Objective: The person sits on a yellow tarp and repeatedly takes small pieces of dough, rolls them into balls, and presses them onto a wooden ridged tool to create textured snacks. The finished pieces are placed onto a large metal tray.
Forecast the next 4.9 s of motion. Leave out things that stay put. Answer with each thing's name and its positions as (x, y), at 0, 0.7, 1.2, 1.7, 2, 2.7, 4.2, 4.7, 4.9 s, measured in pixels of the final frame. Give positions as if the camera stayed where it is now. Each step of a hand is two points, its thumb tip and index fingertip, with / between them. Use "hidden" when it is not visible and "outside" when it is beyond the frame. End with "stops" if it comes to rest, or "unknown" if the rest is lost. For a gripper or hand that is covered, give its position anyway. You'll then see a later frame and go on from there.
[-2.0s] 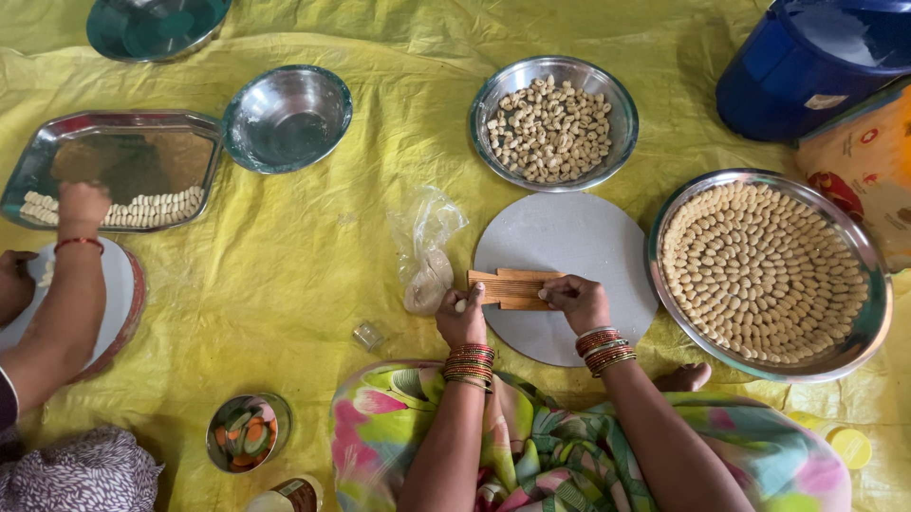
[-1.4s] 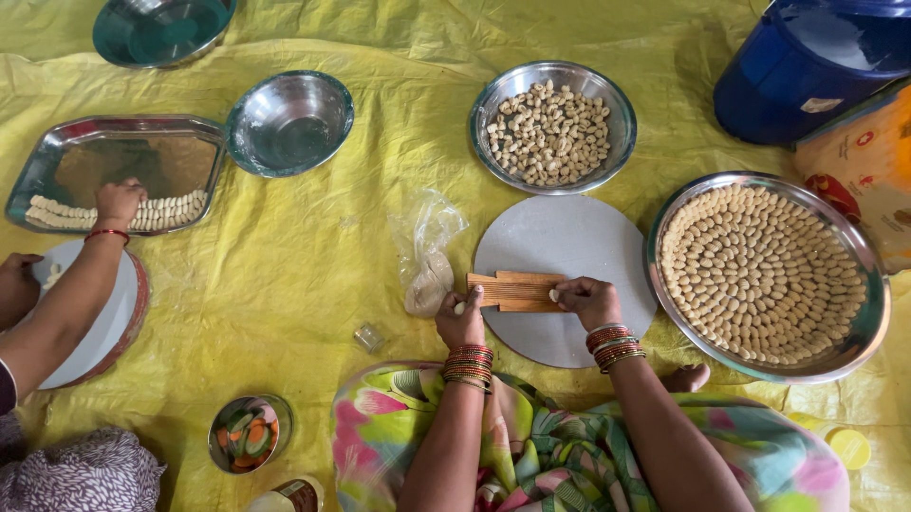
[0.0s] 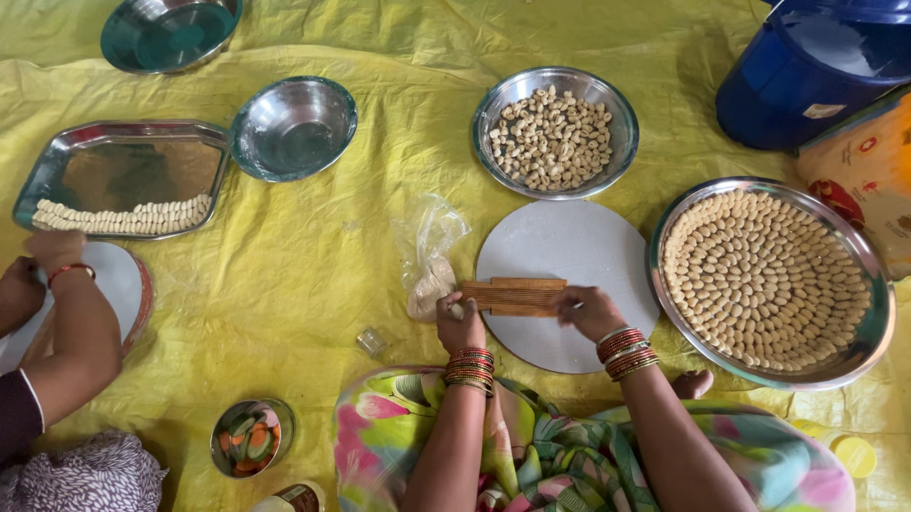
large dough lump: (457, 310) (515, 327) (525, 334) (525, 329) (515, 326) (457, 310) (487, 318) (456, 318) (456, 321)
left hand: (471, 300)/(461, 298) (514, 296)/(524, 290) (522, 297)/(544, 322) (531, 304)/(537, 313) (519, 304)/(524, 306) (472, 290)/(473, 317) (497, 304)/(486, 289) (471, 296)/(455, 312) (470, 300)/(461, 312)
right hand: (559, 309)/(553, 303) (530, 327)/(522, 297) (537, 323)/(531, 311) (549, 307)/(539, 298) (574, 286)/(576, 272) (570, 292)/(568, 285) (555, 298)/(558, 290) (570, 290)/(566, 288) (564, 290)/(558, 290)

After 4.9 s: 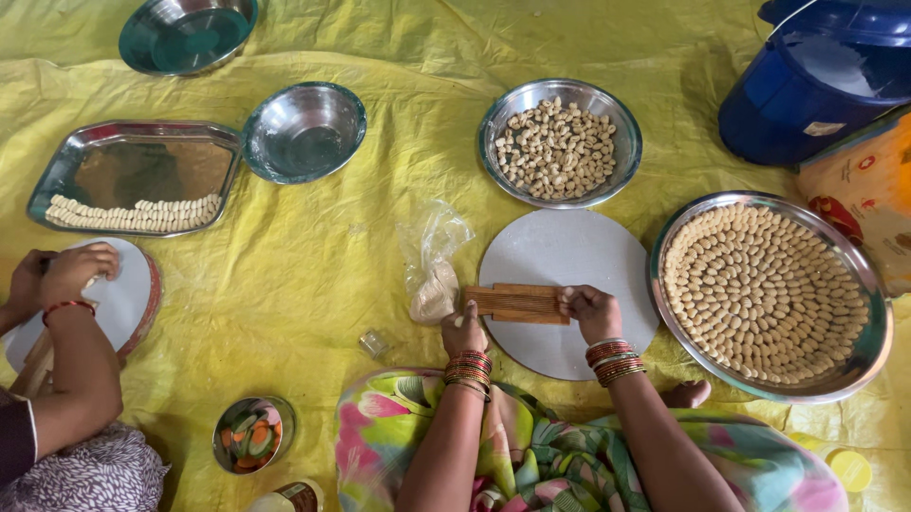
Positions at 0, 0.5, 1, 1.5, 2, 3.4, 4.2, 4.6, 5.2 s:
large dough lump: (458, 321) (467, 315) (473, 313) (469, 314) (467, 314) (461, 315) (463, 315) (497, 316) (516, 326)
small dough piece: hidden hidden hidden (555, 301) (561, 301) (578, 299) (577, 291) (571, 294) hidden
left hand: (473, 300)/(464, 312) (486, 291)/(476, 308) (493, 292)/(484, 307) (491, 292)/(480, 308) (487, 294)/(477, 308) (479, 294)/(469, 308) (479, 304)/(471, 305) (514, 293)/(510, 300) (505, 288)/(522, 306)
right hand: (567, 293)/(561, 293) (569, 295)/(567, 290) (556, 299)/(555, 296) (557, 300)/(559, 295) (565, 301)/(567, 297) (585, 293)/(577, 293) (576, 290)/(571, 291) (579, 284)/(565, 285) (557, 339)/(558, 330)

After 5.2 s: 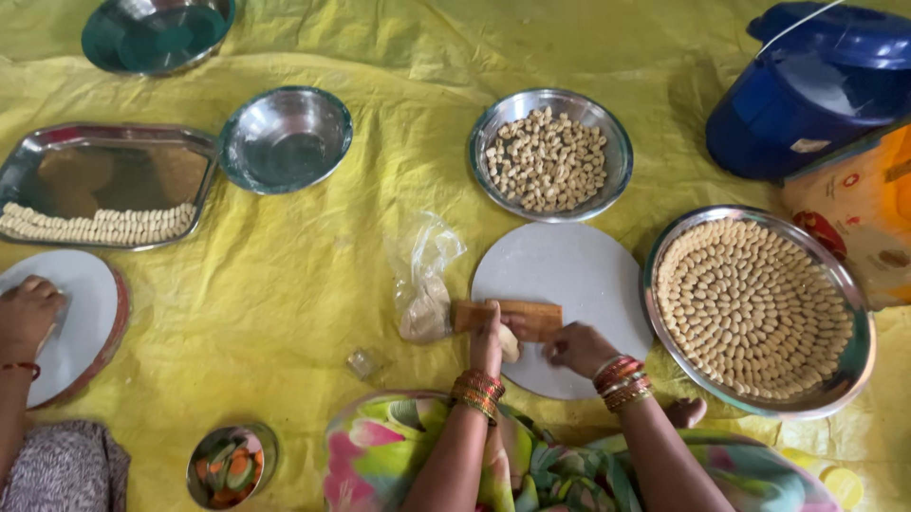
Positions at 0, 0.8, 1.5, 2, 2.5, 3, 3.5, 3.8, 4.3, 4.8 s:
large dough lump: (507, 343) (524, 355) (524, 357) (502, 349) (481, 342) (460, 336) (463, 354) stops
left hand: (495, 305)/(512, 322) (508, 310)/(535, 308) (524, 334)/(515, 305) (452, 317)/(459, 328) (456, 309)/(454, 336) (475, 307)/(472, 326) (473, 325)/(474, 346) stops
right hand: (549, 356)/(549, 346) (528, 340)/(519, 326) (531, 335)/(533, 329) (567, 306)/(564, 296) (575, 304)/(571, 299) (572, 305)/(566, 303) (566, 311)/(565, 311) (558, 313)/(560, 310) (549, 315)/(548, 311) (538, 319)/(537, 313)

